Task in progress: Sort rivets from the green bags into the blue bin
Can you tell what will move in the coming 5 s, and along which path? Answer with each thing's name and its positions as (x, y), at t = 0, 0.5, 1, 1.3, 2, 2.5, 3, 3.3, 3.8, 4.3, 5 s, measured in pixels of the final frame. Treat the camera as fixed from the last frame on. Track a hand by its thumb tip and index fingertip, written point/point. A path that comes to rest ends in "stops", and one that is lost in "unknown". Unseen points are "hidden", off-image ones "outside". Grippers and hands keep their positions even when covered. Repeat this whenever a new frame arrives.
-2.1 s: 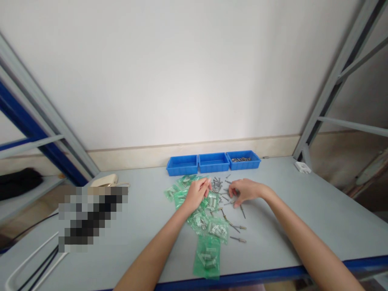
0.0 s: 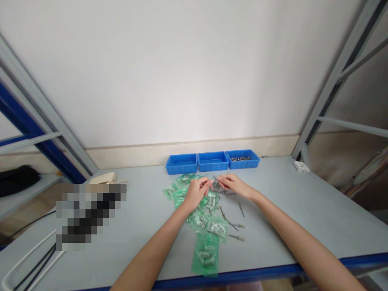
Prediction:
metal rivet: (215, 180) (216, 180) (252, 160) hidden hidden hidden hidden hidden hidden hidden hidden
metal rivet: (241, 209) (241, 209) (241, 209) (241, 209) (226, 189) (216, 184) (215, 179) (213, 179) (214, 179) (234, 162) hidden
metal rivet: (210, 213) (210, 213) hidden hidden hidden hidden hidden hidden hidden hidden (220, 209)
right hand: (217, 179)/(224, 188) (217, 179)/(224, 188) (253, 152)/(252, 162) (243, 172)/(245, 176) (226, 196)/(225, 194) (218, 185)/(220, 188) (218, 178)/(221, 186) (216, 179)/(218, 184) (216, 180)/(217, 184) (233, 158)/(234, 166) (224, 216)/(224, 210)

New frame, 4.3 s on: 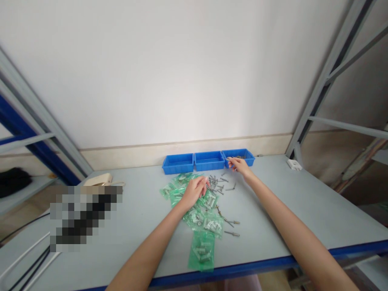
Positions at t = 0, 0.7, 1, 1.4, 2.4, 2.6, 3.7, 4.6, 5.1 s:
metal rivet: hidden (215, 207) (214, 205) (215, 181) (208, 178) (207, 179) hidden hidden hidden
left hand: (207, 178)/(209, 188) (206, 178)/(208, 188) (208, 179)/(208, 189) (212, 184)/(211, 191) (206, 178)/(202, 188) (207, 178)/(204, 183) (204, 176)/(206, 188) (207, 179)/(207, 190) (208, 180)/(208, 191)
right hand: (228, 157)/(229, 166) (220, 214)/(220, 208) (216, 205)/(217, 203) (216, 176)/(219, 182) (211, 177)/(215, 186) (210, 179)/(212, 185) unknown

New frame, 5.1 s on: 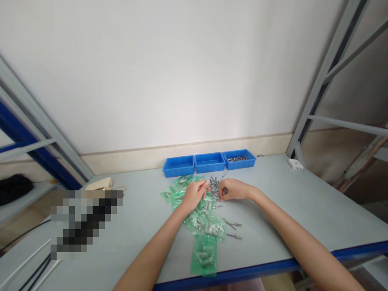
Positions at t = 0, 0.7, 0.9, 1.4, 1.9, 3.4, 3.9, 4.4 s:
metal rivet: (221, 196) (215, 182) (213, 181) (209, 180) (209, 179) hidden hidden hidden
metal rivet: (222, 212) (222, 212) (222, 212) (222, 212) (222, 212) (219, 202) (211, 182) (210, 184)
right hand: (222, 201)/(221, 200) (216, 179)/(217, 181) (215, 177)/(218, 184) (212, 178)/(216, 184) (211, 179)/(214, 185) (221, 203)/(221, 203) (211, 184)/(212, 183) (210, 184)/(212, 187)

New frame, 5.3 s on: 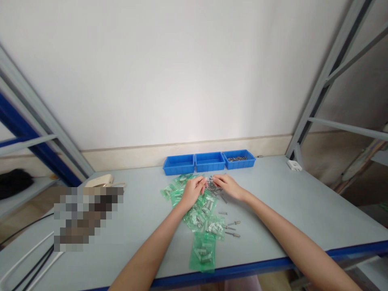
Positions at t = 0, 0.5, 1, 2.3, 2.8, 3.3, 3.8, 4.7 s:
metal rivet: (234, 223) (234, 223) (234, 223) (234, 221) (216, 189) (212, 185) (212, 180) (212, 178)
left hand: (207, 178)/(207, 188) (207, 178)/(205, 189) (208, 179)/(206, 190) (208, 179)/(208, 190) (216, 190)/(213, 194) (212, 184)/(208, 192) (211, 182)/(208, 188) (209, 180)/(206, 189)
right hand: (212, 178)/(217, 187) (212, 179)/(214, 185) (212, 179)/(215, 187) (239, 228)/(232, 218) (222, 197)/(220, 198) (214, 187)/(216, 190) (213, 179)/(218, 185) (213, 178)/(216, 187)

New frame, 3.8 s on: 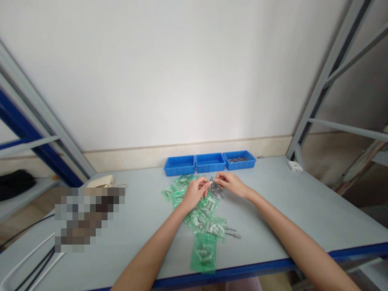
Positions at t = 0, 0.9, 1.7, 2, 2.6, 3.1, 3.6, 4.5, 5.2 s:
metal rivet: (212, 181) (212, 179) (242, 159) (239, 160) hidden hidden hidden hidden hidden
metal rivet: (233, 235) (233, 235) (233, 235) (233, 235) (228, 215) (214, 185) (212, 182) (211, 178) (247, 162)
right hand: (214, 180)/(219, 185) (214, 179)/(217, 187) (242, 153)/(241, 163) (238, 158)/(240, 169) (234, 219)/(231, 220) (215, 188)/(217, 187) (214, 182)/(216, 185) (214, 180)/(215, 183) (246, 155)/(245, 162)

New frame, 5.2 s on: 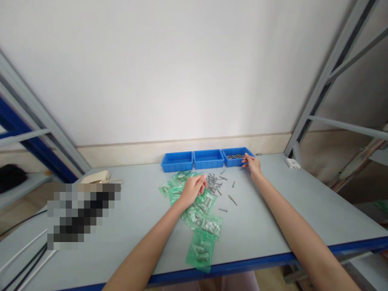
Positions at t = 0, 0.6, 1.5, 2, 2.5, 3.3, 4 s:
metal rivet: (233, 200) (232, 205) (227, 195) (219, 186) (210, 177) (208, 176) (242, 155)
left hand: (206, 176)/(206, 188) (206, 176)/(206, 188) (207, 177)/(206, 189) (208, 178)/(208, 187) (207, 176)/(208, 185) (207, 176)/(206, 181) (196, 168)/(199, 179)
right hand: (245, 152)/(243, 159) (231, 202)/(231, 203) (233, 201)/(231, 202) (222, 193)/(222, 193) (211, 175)/(213, 180) (210, 176)/(211, 179) (244, 151)/(242, 160)

